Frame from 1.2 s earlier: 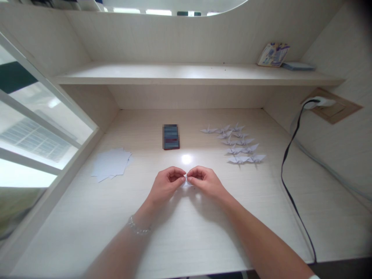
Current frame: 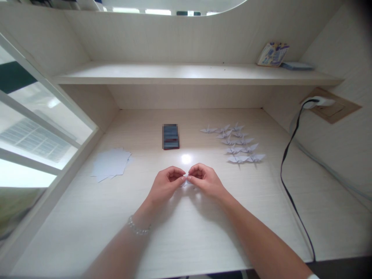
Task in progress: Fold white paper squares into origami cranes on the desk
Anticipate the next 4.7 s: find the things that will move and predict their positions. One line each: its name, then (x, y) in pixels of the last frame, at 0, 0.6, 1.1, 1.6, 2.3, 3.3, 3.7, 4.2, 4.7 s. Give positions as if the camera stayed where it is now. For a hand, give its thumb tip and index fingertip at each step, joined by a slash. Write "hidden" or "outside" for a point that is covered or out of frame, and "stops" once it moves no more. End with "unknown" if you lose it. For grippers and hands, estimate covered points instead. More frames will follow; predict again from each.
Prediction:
right hand: (188, 178)/(190, 174) (189, 176)/(190, 171) (189, 177)/(188, 172) (189, 178)/(189, 173) (189, 179)/(190, 175) (194, 185)/(187, 182) (190, 181)/(188, 176) (191, 180)/(190, 176) (194, 181)/(190, 175)

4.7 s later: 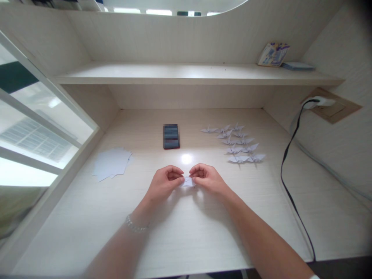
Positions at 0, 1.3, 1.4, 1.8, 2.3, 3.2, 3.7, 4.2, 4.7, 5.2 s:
partly folded white paper crane: (188, 181) (185, 173) (185, 173) (187, 177) (188, 181) stops
left hand: (184, 179)/(183, 175) (180, 171)/(178, 166) (183, 173)/(183, 169) (186, 177)/(186, 176) (184, 180)/(186, 179) (186, 179)/(185, 176) stops
right hand: (194, 180)/(190, 174) (190, 172)/(186, 172) (188, 173)/(184, 174) (188, 178)/(186, 177) (188, 180)/(187, 179) (191, 178)/(186, 178) (191, 177)/(186, 177) (191, 177)/(186, 177) (191, 178)/(185, 178) (190, 179)/(187, 181)

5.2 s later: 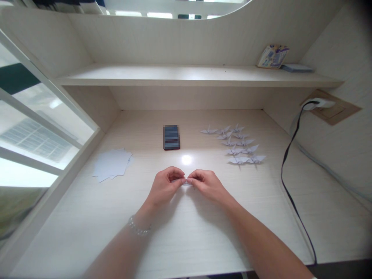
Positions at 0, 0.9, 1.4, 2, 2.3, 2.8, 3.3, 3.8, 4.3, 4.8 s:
left hand: (185, 180)/(184, 177) (183, 179)/(181, 176) (184, 179)/(182, 175) (185, 179)/(182, 176) (184, 178)/(182, 175) (186, 181)/(184, 177) (186, 181)/(189, 182) (182, 177)/(183, 180) (184, 184)/(188, 188) (181, 179)/(186, 176)
right hand: (190, 180)/(187, 182) (192, 179)/(188, 182) (194, 180)/(188, 182) (193, 180)/(188, 182) (192, 179)/(188, 181) (190, 181)/(188, 183) (192, 181)/(189, 185) (199, 177)/(195, 180) (193, 183)/(191, 188) (195, 179)/(193, 183)

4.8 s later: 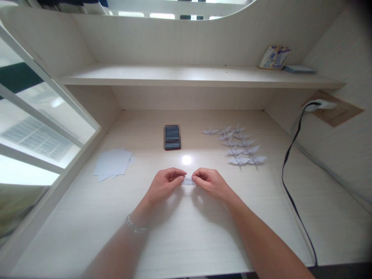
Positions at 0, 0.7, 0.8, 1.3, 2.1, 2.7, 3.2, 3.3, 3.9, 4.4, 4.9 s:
partly folded white paper crane: (188, 181) (185, 169) (186, 169) (187, 170) (187, 169) (187, 169) (187, 168) (187, 168) (186, 169) (187, 168) (188, 166)
left hand: (182, 179)/(187, 176) (189, 176)/(190, 175) (186, 174)/(187, 173) stops
right hand: (196, 179)/(194, 183) (192, 171)/(189, 172) (191, 172)/(187, 174) (191, 172)/(188, 173) (192, 171)/(191, 170) (188, 174)/(188, 174) (190, 173)/(188, 174) (190, 173)/(188, 174) (191, 173)/(189, 172) (191, 174)/(187, 173) (190, 172)/(186, 169)

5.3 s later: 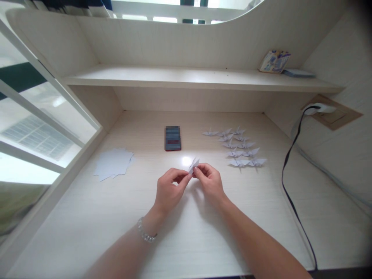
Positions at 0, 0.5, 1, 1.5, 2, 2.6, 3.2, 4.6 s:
partly folded white paper crane: (193, 166) (190, 168) (189, 169) (187, 170) (186, 173) (186, 170) (185, 174) (190, 176)
left hand: (190, 177)/(190, 175) (188, 175)/(191, 173) (186, 175)/(188, 171) (185, 174)/(189, 170) (185, 173)/(184, 168) (187, 173)/(187, 173) (186, 173)/(187, 175) (191, 178)/(191, 181)
right hand: (195, 169)/(194, 169) (192, 171)/(190, 170) (192, 171)/(190, 169) (190, 173)/(188, 170) (188, 175)/(187, 174) (189, 174)/(187, 175) (187, 175)/(188, 176) (190, 174)/(193, 170)

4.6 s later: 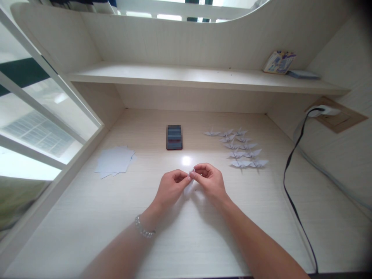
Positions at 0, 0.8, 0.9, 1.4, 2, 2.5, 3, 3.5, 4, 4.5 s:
partly folded white paper crane: (191, 176) (190, 183) (190, 184) (191, 184) (189, 175) (188, 171) (190, 172) (191, 175) (192, 188) (188, 178)
left hand: (193, 177)/(192, 181) (193, 179)/(191, 183) (194, 179)/(191, 183) (195, 180)/(192, 184) (192, 179)/(191, 177) (190, 176)/(185, 166) (189, 176)/(185, 169) (190, 177)/(189, 174) (194, 181)/(193, 184) (188, 174)/(188, 175)
right hand: (192, 174)/(195, 169) (194, 172)/(197, 169) (194, 172)/(198, 168) (195, 170)/(197, 164) (195, 170)/(194, 169) (191, 173)/(190, 176) (190, 174)/(192, 177) (190, 174)/(192, 177) (192, 173)/(192, 174) (191, 175)/(192, 172)

